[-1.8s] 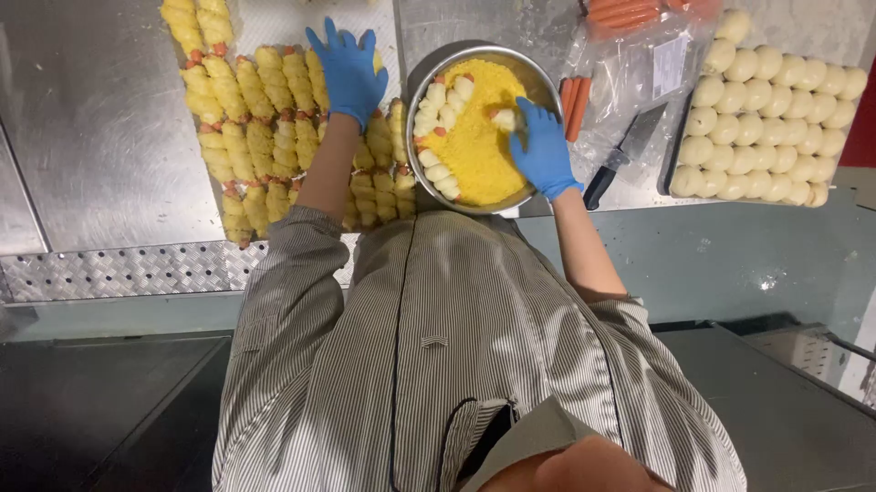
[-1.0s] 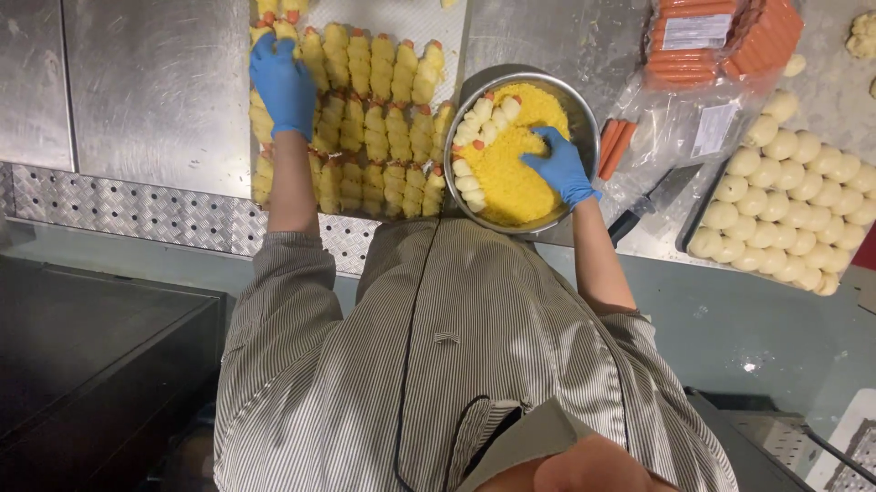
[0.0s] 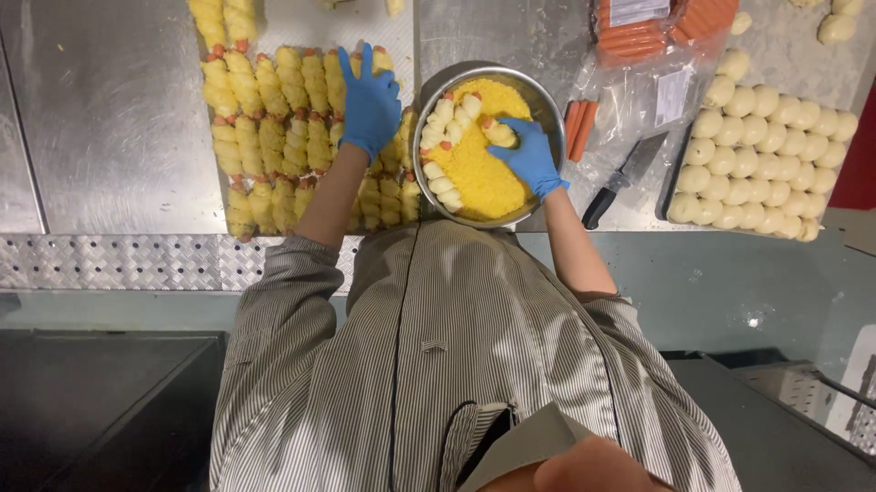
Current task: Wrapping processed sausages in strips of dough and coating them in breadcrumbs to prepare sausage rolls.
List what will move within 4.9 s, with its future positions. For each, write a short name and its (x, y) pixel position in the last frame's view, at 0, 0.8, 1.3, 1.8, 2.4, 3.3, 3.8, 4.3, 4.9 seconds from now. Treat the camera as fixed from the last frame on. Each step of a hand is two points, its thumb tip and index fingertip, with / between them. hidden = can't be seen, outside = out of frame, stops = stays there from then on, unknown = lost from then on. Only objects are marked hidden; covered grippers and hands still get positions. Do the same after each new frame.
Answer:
dough-wrapped sausage roll: (500, 134) (414, 42) (403, 66) (393, 86) stops
dough-wrapped sausage roll: (463, 119) (463, 119) (458, 134) (488, 133) (493, 143) (499, 147) outside (277, 5) (252, 20)
left hand: (397, 97)/(396, 86) (419, 55)/(414, 4) (430, 92)/(422, 56) (452, 144)/(440, 110) (471, 184)/(470, 151) (498, 161)/(501, 134) (342, 18)/outside unknown
right hand: (490, 150)/(501, 121) (529, 143)/(548, 106) (468, 148)/(461, 110) (470, 173)/(497, 109) (479, 168)/(492, 121) (512, 143)/(524, 115) (531, 140)/(531, 122) (448, 152)/(438, 124) (462, 170)/(477, 115)

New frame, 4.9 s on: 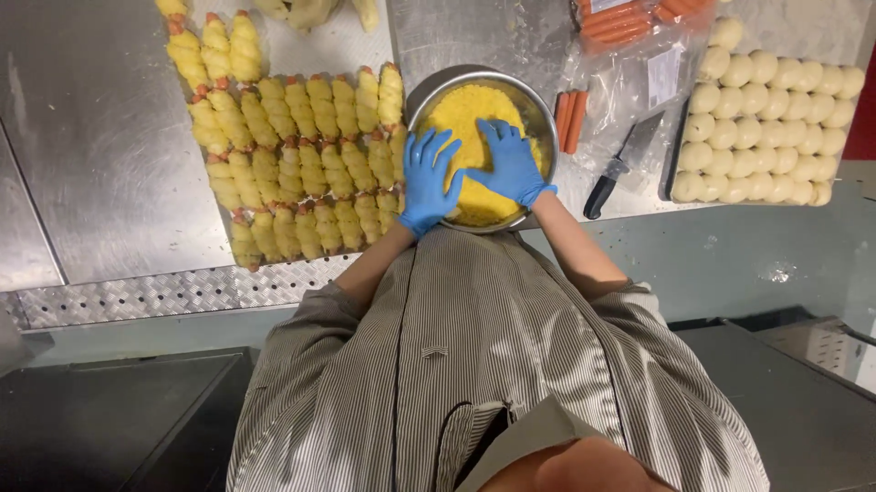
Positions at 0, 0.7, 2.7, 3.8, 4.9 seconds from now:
dough-wrapped sausage roll: hidden hidden (431, 196) (483, 120) (492, 112)
left hand: (458, 168)/(455, 139) (459, 172)/(458, 144) outside (446, 146)/(444, 107) (491, 142)/(498, 121)
right hand: (468, 171)/(479, 116) (474, 154)/(487, 126) (430, 204)/(419, 183) (475, 144)/(471, 108) (488, 141)/(502, 108)

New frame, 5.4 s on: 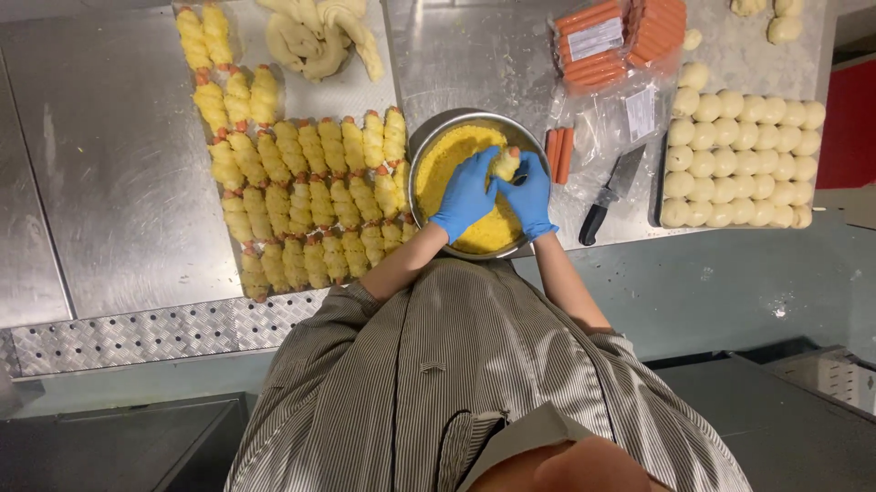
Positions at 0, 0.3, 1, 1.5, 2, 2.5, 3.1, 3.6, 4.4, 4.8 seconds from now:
steel bowl of yellow breadcrumbs: (479, 186) (479, 186) (468, 205) (477, 149) (444, 37) stops
dough-wrapped sausage roll: (504, 164) (496, 169) (195, 23) (181, 31) stops
strip of pale dough: hidden hidden hidden hidden hidden hidden hidden (259, 2) outside (295, 52)
left hand: (495, 181)/(493, 148) (493, 183)/(491, 152) (204, 31)/(183, 20) (251, 53)/(184, 20) (278, 125)/(309, 117) (379, 62)/(406, 44) (395, 57)/(446, 49) outside outside (282, 27)/(282, 6)
right hand: (494, 177)/(510, 158) (498, 187)/(507, 164) (534, 227)/(556, 211) (521, 198)/(518, 191) (515, 95)/(519, 90) (437, 60)/(434, 26) (463, 88)/(469, 55) (492, 129)/(488, 113) (490, 135)/(482, 125) (445, 144)/(440, 120)

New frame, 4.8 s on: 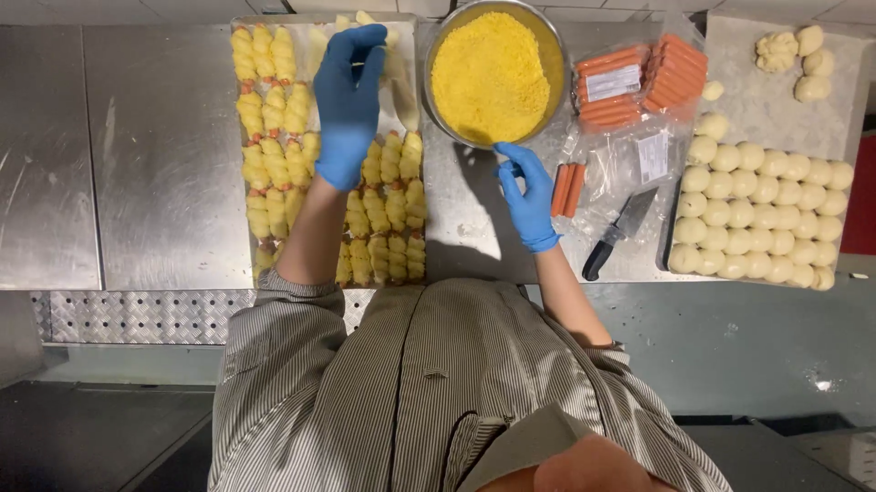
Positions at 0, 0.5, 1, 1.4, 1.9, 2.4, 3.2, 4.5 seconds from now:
strip of pale dough: (382, 75) (483, 138) (500, 164) (505, 185) (520, 193) (500, 202) (560, 217) (592, 198)
orange sausage: (560, 190) (560, 190) (560, 190) (560, 190) (560, 190) (560, 190) (528, 195) (642, 211)
left hand: (375, 53)/(378, 35) (445, 113)/(464, 90) (463, 167)/(463, 146) (473, 177)/(473, 146) (528, 219)/(547, 156) (508, 153)/(496, 187) (535, 170)/(524, 167) (583, 196)/(596, 167)
right hand: (503, 170)/(501, 147) (516, 160)/(522, 135) (537, 182)/(542, 162) (557, 214)/(566, 203) (506, 209)/(500, 204) (492, 220)/(492, 200) (557, 223)/(552, 219) (598, 206)/(606, 218)

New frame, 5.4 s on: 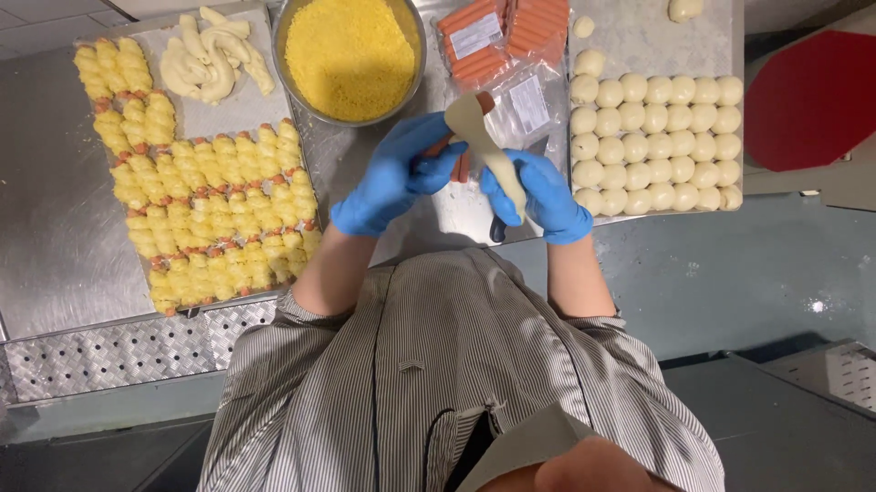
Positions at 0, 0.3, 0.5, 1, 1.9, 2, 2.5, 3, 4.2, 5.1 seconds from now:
strip of pale dough: (482, 144) (487, 172) (480, 167) (477, 181) (455, 156) (476, 209) (429, 96) (472, 112) (463, 182) (443, 145)
orange sausage: (461, 123) (481, 170) (481, 194) (472, 179) (456, 150) (474, 210) (424, 94) (471, 113) (472, 187) (448, 143)
left hand: (455, 155)/(470, 125) (460, 170)/(475, 182) (481, 206)/(474, 203) (446, 183)/(459, 199) (428, 165)/(440, 181) (442, 206)/(450, 210) (422, 120)/(410, 125) (436, 128)/(434, 155) (464, 203)/(484, 181) (467, 161)/(474, 150)
right hand: (530, 167)/(488, 179) (465, 188)/(451, 184) (479, 126)/(481, 141) (486, 207)/(487, 233) (449, 197)/(430, 199) (467, 192)/(441, 179) (467, 139)/(455, 142) (479, 164)/(455, 181) (462, 175)/(456, 157) (476, 155)/(478, 138)

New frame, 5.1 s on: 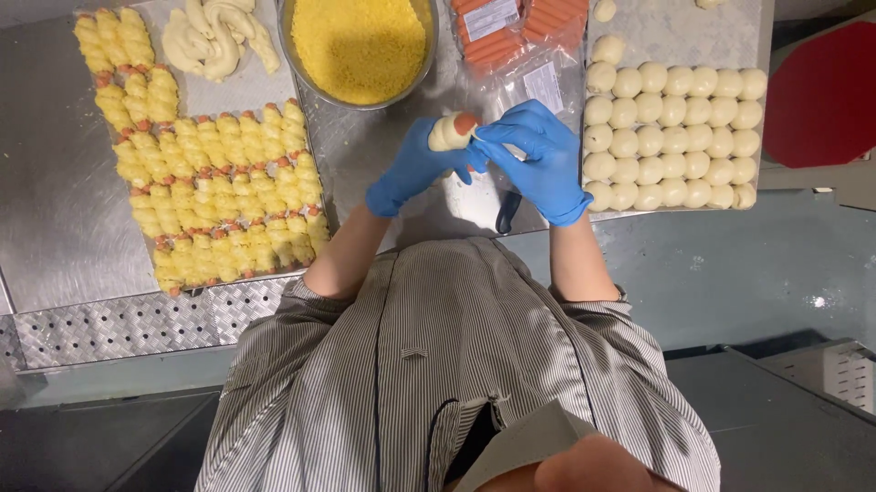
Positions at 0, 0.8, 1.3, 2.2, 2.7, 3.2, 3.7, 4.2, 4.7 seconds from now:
strip of pale dough: (449, 133) (464, 139) (464, 141) (456, 147) (460, 163) (447, 142) outside stops
orange sausage: (454, 131) (468, 133) (468, 135) (459, 141) (462, 157) (447, 139) outside stops
left hand: (473, 150)/(481, 139) (484, 140)/(479, 115) (483, 136)/(472, 123) (490, 150)/(475, 126) (469, 152)/(477, 141) (443, 121)/(456, 132) (318, 7)/(318, 1) (238, 12)/outside outside
right hand: (482, 144)/(486, 127) (482, 138)/(492, 131) (481, 139)/(492, 137) (465, 153)/(475, 144) (476, 145)/(440, 142) (479, 103)/(431, 101) (504, 104)/(486, 72) (486, 109)/(464, 85) (486, 107)/(465, 89)

